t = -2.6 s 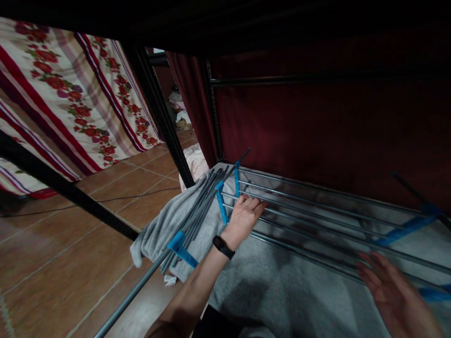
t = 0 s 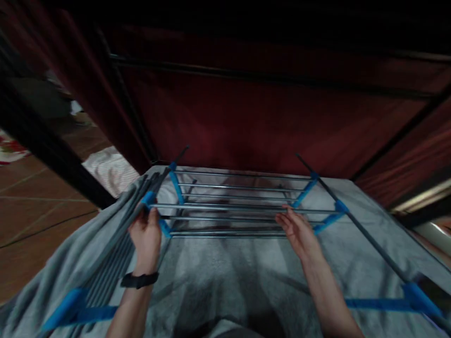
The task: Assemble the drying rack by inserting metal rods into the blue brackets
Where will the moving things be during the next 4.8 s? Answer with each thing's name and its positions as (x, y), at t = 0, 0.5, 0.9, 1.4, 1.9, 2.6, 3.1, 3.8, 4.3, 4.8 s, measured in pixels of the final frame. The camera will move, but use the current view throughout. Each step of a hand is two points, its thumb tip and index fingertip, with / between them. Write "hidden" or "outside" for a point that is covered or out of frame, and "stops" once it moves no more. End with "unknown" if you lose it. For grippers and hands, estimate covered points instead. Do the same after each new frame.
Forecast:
left hand: (161, 206)/(159, 203) (166, 202)/(161, 198) (168, 205)/(166, 202) (166, 205)/(163, 203) (163, 216)/(147, 202) (171, 243)/(168, 229) (176, 241)/(175, 233) (172, 233)/(169, 228) (172, 233)/(172, 229) (171, 233)/(173, 229)
right hand: (289, 211)/(289, 213) (324, 224)/(326, 224) (330, 216)/(340, 211) (330, 213)/(341, 216) (324, 233)/(342, 227) (245, 251)/(238, 241) (239, 240)/(233, 234) (237, 237)/(235, 230) stops

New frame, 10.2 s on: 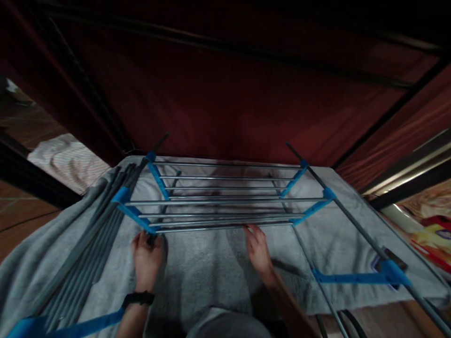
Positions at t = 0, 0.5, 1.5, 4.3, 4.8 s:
left hand: (158, 237)/(152, 232) (204, 246)/(212, 238) (232, 216)/(236, 211) (246, 212)/(261, 205) (241, 201)/(256, 191)
right hand: (251, 240)/(242, 229) (299, 232)/(307, 223) (304, 213)/(305, 208) unknown

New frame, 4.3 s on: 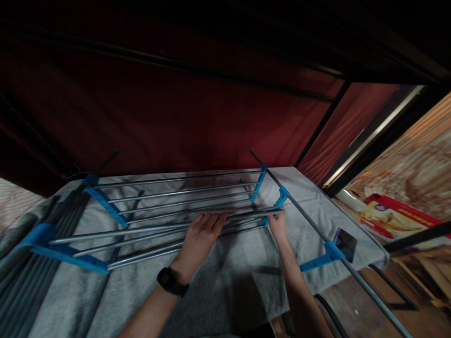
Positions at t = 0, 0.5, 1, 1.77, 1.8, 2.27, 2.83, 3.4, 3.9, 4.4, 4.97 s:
metal rod: (194, 224) (193, 213) (198, 214) (194, 227) (194, 227) (194, 225) (193, 221) (193, 219) (190, 222) stops
left hand: (212, 224)/(226, 214) (206, 213)/(221, 201) (213, 216)/(228, 202) (208, 223)/(223, 210) (208, 223)/(223, 210) (210, 221)/(223, 210) (211, 219)/(223, 208) (187, 233)/(194, 224) (62, 244)/(51, 237) (62, 241)/(66, 236) (62, 241)/(67, 235)

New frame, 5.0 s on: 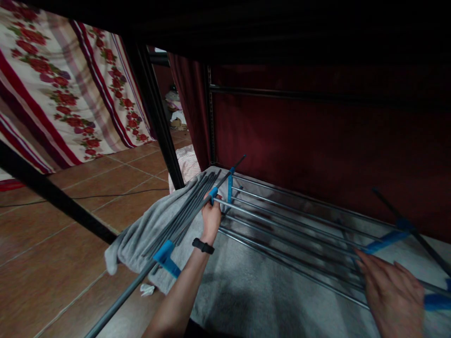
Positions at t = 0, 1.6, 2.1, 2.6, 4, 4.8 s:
metal rod: hidden (279, 246) (286, 250) (291, 252) (280, 247) (280, 238)
left hand: (218, 198)/(219, 195) (220, 232)/(218, 228) unknown
right hand: (363, 271)/(358, 251) (287, 269)/(278, 252) (285, 260)/(279, 251) (287, 259)/(282, 250) (299, 280)/(289, 258) (395, 299)/(401, 287)

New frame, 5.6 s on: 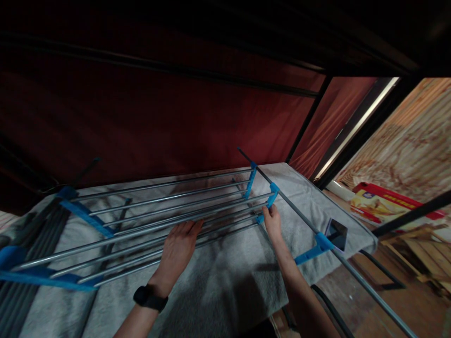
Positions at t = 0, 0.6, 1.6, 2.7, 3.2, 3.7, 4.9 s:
left hand: (194, 232)/(203, 223) (193, 232)/(203, 223) (192, 232)/(204, 224) (186, 242)/(182, 234) (184, 244)/(178, 241) (202, 222)/(205, 211) (199, 225)/(210, 214)
right hand: (265, 207)/(264, 209) (264, 208)/(264, 209) (265, 207)/(264, 210) (266, 213)/(271, 219) (262, 214)/(268, 216) (269, 203)/(270, 193) (244, 218)/(237, 205)

